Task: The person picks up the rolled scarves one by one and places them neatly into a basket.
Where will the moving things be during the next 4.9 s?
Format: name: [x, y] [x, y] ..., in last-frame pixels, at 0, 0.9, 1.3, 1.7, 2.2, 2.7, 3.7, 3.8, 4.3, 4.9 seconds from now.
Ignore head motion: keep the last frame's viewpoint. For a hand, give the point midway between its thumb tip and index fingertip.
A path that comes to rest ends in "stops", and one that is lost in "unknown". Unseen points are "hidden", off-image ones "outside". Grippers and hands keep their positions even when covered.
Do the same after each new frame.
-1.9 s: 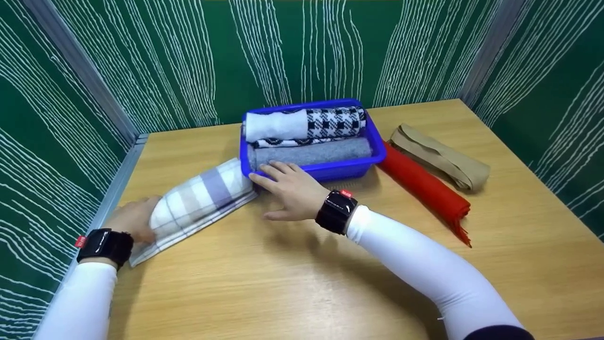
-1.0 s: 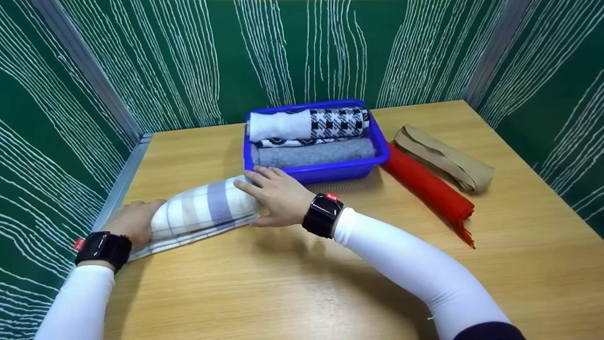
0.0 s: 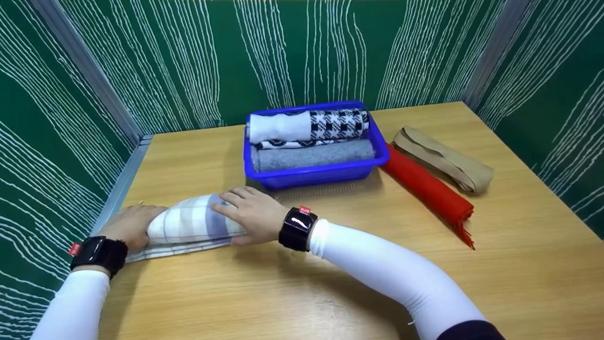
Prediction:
white and lavender plaid rolled scarf: [193, 222] [195, 222] [195, 223] [194, 223] [191, 224] [190, 223] [187, 217] [187, 216] [186, 212] [187, 206]
left hand: [176, 222] [177, 224] [172, 226] [168, 229] [169, 227] [167, 223] [161, 216] [161, 215] [160, 211] [158, 205]
right hand: [234, 223] [236, 222] [238, 223] [240, 220] [240, 216] [242, 215] [241, 211] [241, 211] [241, 207] [242, 203]

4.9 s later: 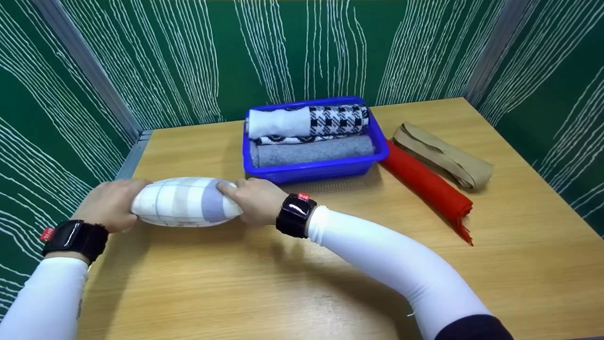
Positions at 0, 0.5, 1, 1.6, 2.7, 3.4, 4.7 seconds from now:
white and lavender plaid rolled scarf: [186, 201] [185, 195] [188, 189] [194, 178] [213, 163] [226, 153] [250, 139]
left hand: [157, 200] [159, 194] [159, 188] [161, 180] [179, 165] [191, 155] [214, 141]
right hand: [241, 198] [241, 194] [246, 186] [251, 180] [269, 160] [280, 151] [304, 137]

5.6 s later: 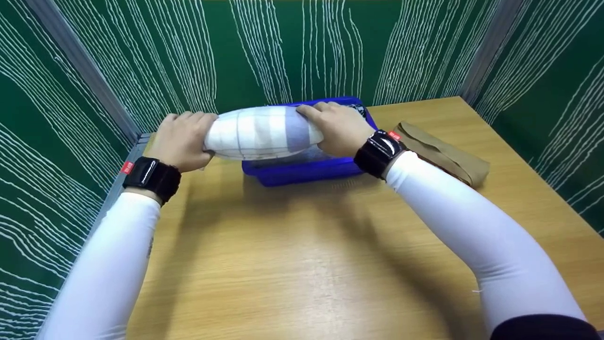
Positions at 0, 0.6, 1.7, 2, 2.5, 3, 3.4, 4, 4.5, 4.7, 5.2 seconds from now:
white and lavender plaid rolled scarf: [263, 132] [277, 130] [296, 129] [301, 130] [309, 132] [313, 138] [312, 142] stops
left hand: [226, 135] [241, 134] [263, 133] [268, 134] [275, 136] [280, 144] [281, 145] [282, 146] [288, 146] [293, 143] [293, 144]
right hand: [320, 126] [334, 123] [351, 123] [355, 123] [362, 126] [366, 131] [367, 133] [369, 137] [366, 139] [363, 140] [354, 139]

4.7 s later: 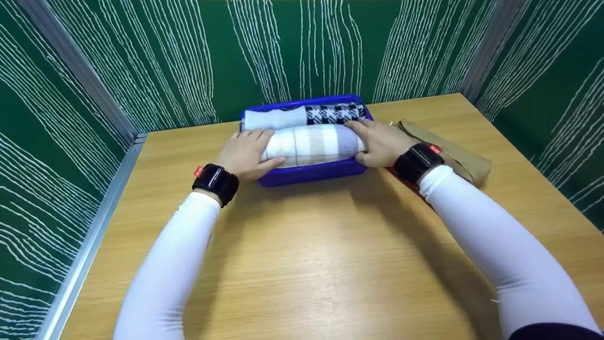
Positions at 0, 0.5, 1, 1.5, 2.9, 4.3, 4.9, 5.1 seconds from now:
left hand: [292, 143] [292, 144] [292, 143] [292, 140] [315, 135] [346, 147] [356, 152] [359, 153]
right hand: [363, 139] [353, 138] [354, 136] [357, 132] [385, 120] [414, 131] [421, 150] [423, 154]

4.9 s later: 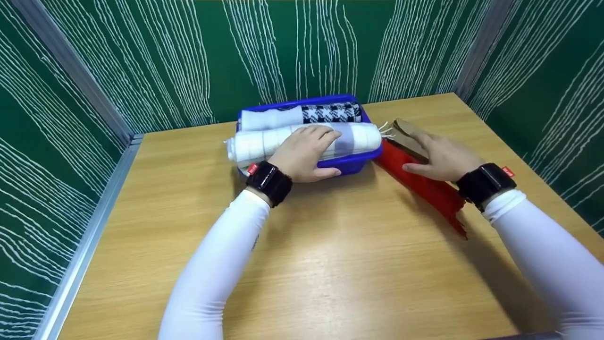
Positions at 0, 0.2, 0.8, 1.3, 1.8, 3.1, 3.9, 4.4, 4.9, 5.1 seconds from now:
left hand: [353, 151] [355, 151] [361, 156] [369, 159] [377, 164] [401, 176] [413, 186] [413, 190] stops
right hand: [416, 148] [418, 152] [422, 164] [425, 176] [430, 180] [447, 183] [452, 185] [455, 188] [462, 191] [464, 191]

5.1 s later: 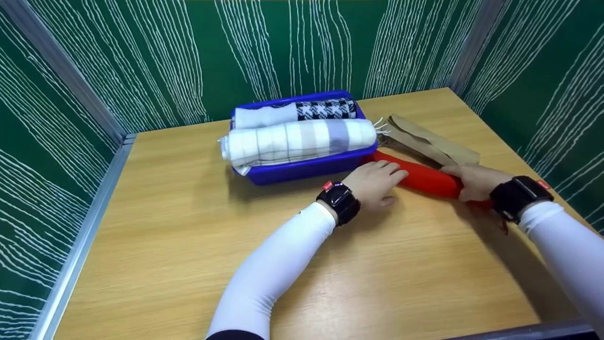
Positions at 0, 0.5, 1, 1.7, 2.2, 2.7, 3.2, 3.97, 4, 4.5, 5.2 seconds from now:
red rolled scarf: [426, 179] [427, 182] [426, 188] [425, 191] [424, 193] [422, 187] [419, 177] [417, 167] [416, 166] [413, 158] [407, 147]
left hand: [412, 185] [409, 181] [411, 186] [404, 193] [399, 197] [394, 191] [392, 183] [387, 174] [387, 173] [385, 164] [377, 154]
right hand: [461, 185] [468, 186] [470, 186] [468, 189] [466, 192] [464, 185] [462, 175] [454, 166] [454, 166] [459, 156] [454, 143]

